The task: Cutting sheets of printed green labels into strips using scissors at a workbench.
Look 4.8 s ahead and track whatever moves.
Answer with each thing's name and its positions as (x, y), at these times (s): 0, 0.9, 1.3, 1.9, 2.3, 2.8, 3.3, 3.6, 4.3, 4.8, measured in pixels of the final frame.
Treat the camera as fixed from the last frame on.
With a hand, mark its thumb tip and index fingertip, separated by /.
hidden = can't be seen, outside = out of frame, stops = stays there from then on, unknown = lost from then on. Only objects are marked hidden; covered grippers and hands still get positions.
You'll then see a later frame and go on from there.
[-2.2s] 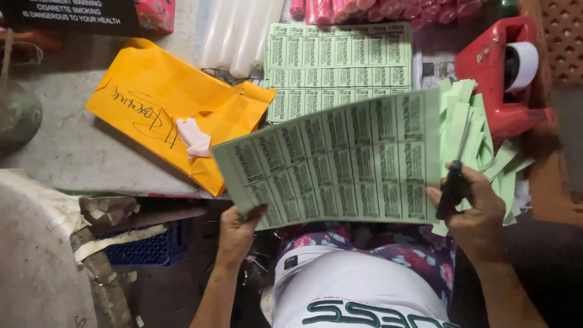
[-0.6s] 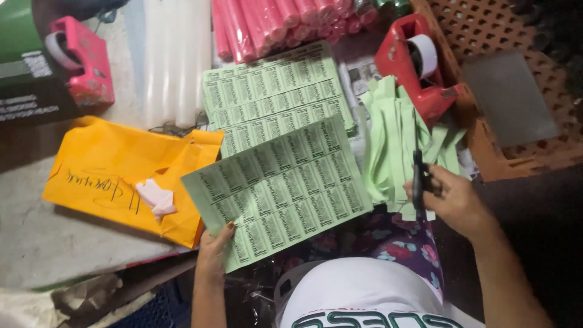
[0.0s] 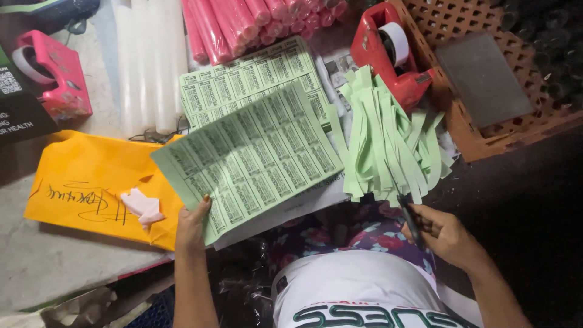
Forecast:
black-handled scissors: (403, 202) (392, 175) (391, 177) (393, 176) (395, 171) (393, 164) (391, 152) (395, 134) (378, 119) (348, 71)
green label sheet: (251, 161) (274, 127) (273, 129) (281, 134) (287, 145) (289, 147) (294, 149) (303, 152) (300, 152) (292, 157)
left hand: (209, 197)/(199, 204) (219, 177)/(216, 175) (219, 177)/(218, 175) (224, 178)/(222, 176) (230, 183)/(227, 179) (228, 188)/(225, 184) (236, 186)/(235, 177) (241, 184)/(240, 177) (244, 176)/(242, 174) (232, 167)/(230, 174)
right hand: (409, 232)/(402, 212) (401, 206)/(389, 189) (398, 210)/(388, 193) (394, 202)/(388, 195) (396, 197)/(386, 194) (395, 191)/(388, 188) (390, 176)/(390, 177) (397, 156)/(396, 159) (373, 130)/(374, 131) (343, 119)/(353, 65)

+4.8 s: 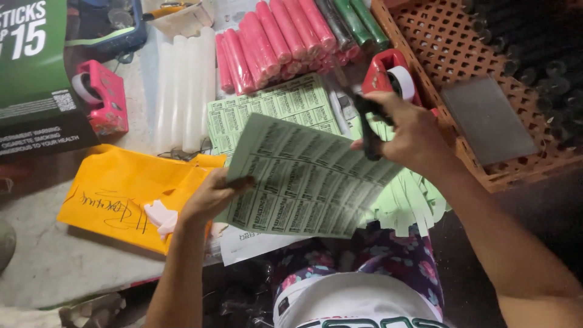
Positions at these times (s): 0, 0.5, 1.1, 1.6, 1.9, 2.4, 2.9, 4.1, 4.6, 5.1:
black-handled scissors: (359, 105) (360, 97) (340, 149) (380, 206) (384, 194) (387, 187) (392, 189) (400, 178) (403, 172) (395, 166)
green label sheet: (305, 178) (282, 124) (274, 177) (253, 168) (275, 150) (282, 146) (296, 152) (318, 175) (325, 182) (321, 183)
left hand: (250, 184)/(247, 190) (155, 215)/(195, 182) (266, 217)/(261, 215) (214, 209)/(213, 212) (229, 186)/(229, 188) (238, 181)/(235, 188) (249, 180)/(244, 181) (261, 192)/(261, 191) (267, 196)/(267, 195) (268, 197)/(268, 195)
right hand: (353, 146)/(364, 100) (334, 119)/(347, 111) (324, 173)/(333, 160) (386, 230)/(379, 215) (391, 221)/(382, 207) (395, 214)/(385, 204) (394, 213)/(387, 204) (406, 200)/(397, 200) (402, 190)/(400, 192) (384, 172)/(383, 173)

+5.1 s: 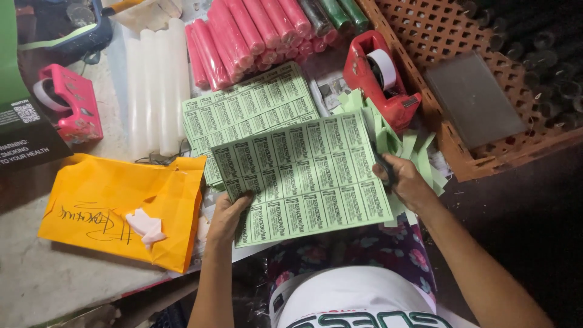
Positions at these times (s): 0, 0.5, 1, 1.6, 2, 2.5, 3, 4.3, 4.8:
black-handled scissors: (378, 157) (378, 140) (389, 172) (365, 171) (384, 176) (387, 175) (388, 177) (380, 176) (325, 182)
green label sheet: (302, 179) (282, 157) (257, 124) (246, 125) stops
green label sheet: hidden hidden hidden hidden hidden hidden hidden (166, 201) (233, 197)
yellow envelope: (126, 210) (126, 210) (126, 210) (116, 214) (115, 213) (123, 206) (115, 213) (111, 215) (120, 221)
left hand: (252, 197)/(251, 195) (239, 177)/(237, 182) (218, 132)/(202, 132) (202, 214)/(200, 203) (195, 202)/(197, 193) (182, 198)/(185, 180) (184, 187)/(176, 194) (154, 186)/(151, 178) (271, 172)/(267, 167)
right hand: (367, 163)/(366, 165) (370, 158)/(373, 153) (383, 197)/(383, 186) (366, 201)/(362, 184) (382, 203)/(380, 188) (383, 203)/(381, 187) (385, 205)/(383, 189) (379, 203)/(377, 188) (318, 211)/(324, 187)

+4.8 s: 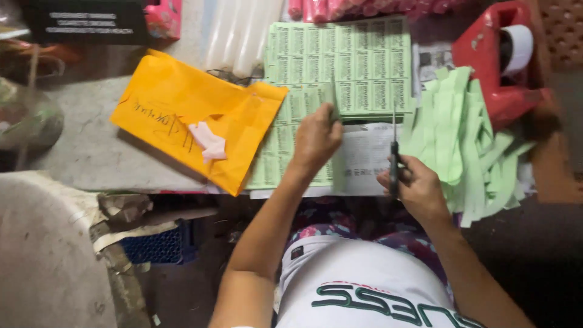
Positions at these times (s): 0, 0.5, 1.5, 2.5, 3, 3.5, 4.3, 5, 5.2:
black-handled scissors: (394, 151) (416, 140) (448, 151) (453, 211) (455, 191) (455, 190) (458, 189) (461, 193) (464, 187)
green label sheet: (291, 137) (332, 144) (360, 150) (341, 96) (347, 105) (347, 104) (357, 113) (363, 126) (367, 129)
left hand: (338, 125)/(335, 119) (401, 131)/(392, 127) (303, 156)/(297, 149) (282, 128)/(280, 124) (288, 130)/(285, 124) (287, 129)/(285, 124) (293, 132)/(291, 127) (300, 139)/(299, 132) (305, 140)/(304, 132)
right hand: (377, 177)/(390, 157) (411, 169)/(420, 147) (429, 176)/(439, 160) (440, 238)/(444, 220) (445, 220)/(444, 208) (448, 220)/(445, 203) (444, 217)/(443, 203) (442, 210)/(443, 206) (446, 204)/(443, 202)

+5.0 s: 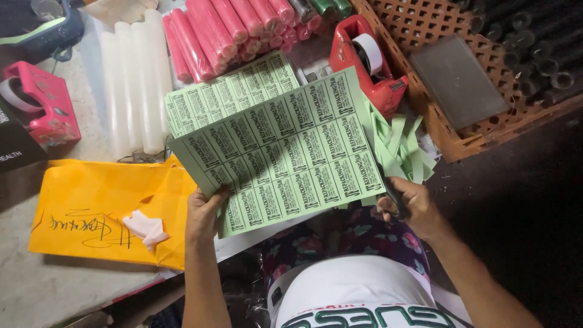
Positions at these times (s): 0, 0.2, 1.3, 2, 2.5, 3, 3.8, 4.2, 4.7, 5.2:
black-handled scissors: (384, 179) (383, 174) (375, 146) (378, 108) (302, 85) (308, 120) (367, 174) (374, 183) (374, 170) (373, 168)
green label sheet: (282, 153) (286, 156) (292, 164) (280, 164) (246, 151) (258, 163) (245, 166) (248, 143) (257, 143) (259, 144)
left hand: (230, 188)/(226, 183) (233, 188)/(229, 182) (237, 195)/(235, 190) (231, 190)/(228, 186) (139, 182)/(136, 144) (234, 219)/(248, 207) (219, 212)/(217, 210) (205, 192)/(201, 189) (212, 189)/(209, 184) (215, 187)/(212, 183)
right hand: (376, 201)/(376, 197) (376, 196)/(374, 194) (371, 158)/(371, 160) (366, 138)/(374, 116) (302, 129)/(299, 99) (284, 132)/(299, 127) (370, 201)/(367, 179) (387, 211)/(372, 193) (388, 198)/(375, 183) (384, 198)/(376, 185)

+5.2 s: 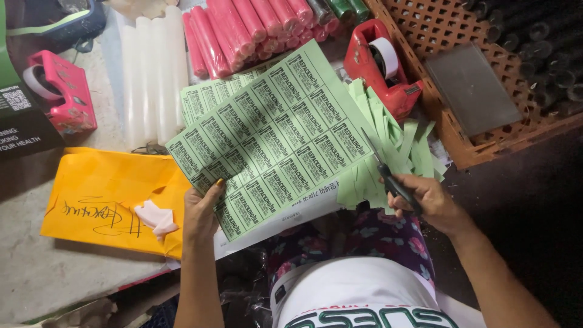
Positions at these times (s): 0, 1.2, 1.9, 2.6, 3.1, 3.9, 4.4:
black-handled scissors: (383, 169) (393, 175) (391, 156) (383, 138) (385, 117) (402, 151) (388, 159)
green label sheet: (272, 139) (298, 156) (307, 162) (310, 168) (298, 146) (255, 115) (255, 115)
left hand: (226, 181)/(224, 176) (242, 187)/(243, 183) (248, 191)/(252, 183) (254, 191)/(256, 182) (247, 171)/(246, 170) (182, 175)/(186, 169) (217, 202)/(209, 195)
right hand: (394, 200)/(385, 186) (393, 190)/(386, 187) (391, 177)/(387, 173) (376, 148)/(377, 150) (379, 140)/(385, 137) (400, 178)/(397, 162) (388, 190)/(384, 172)

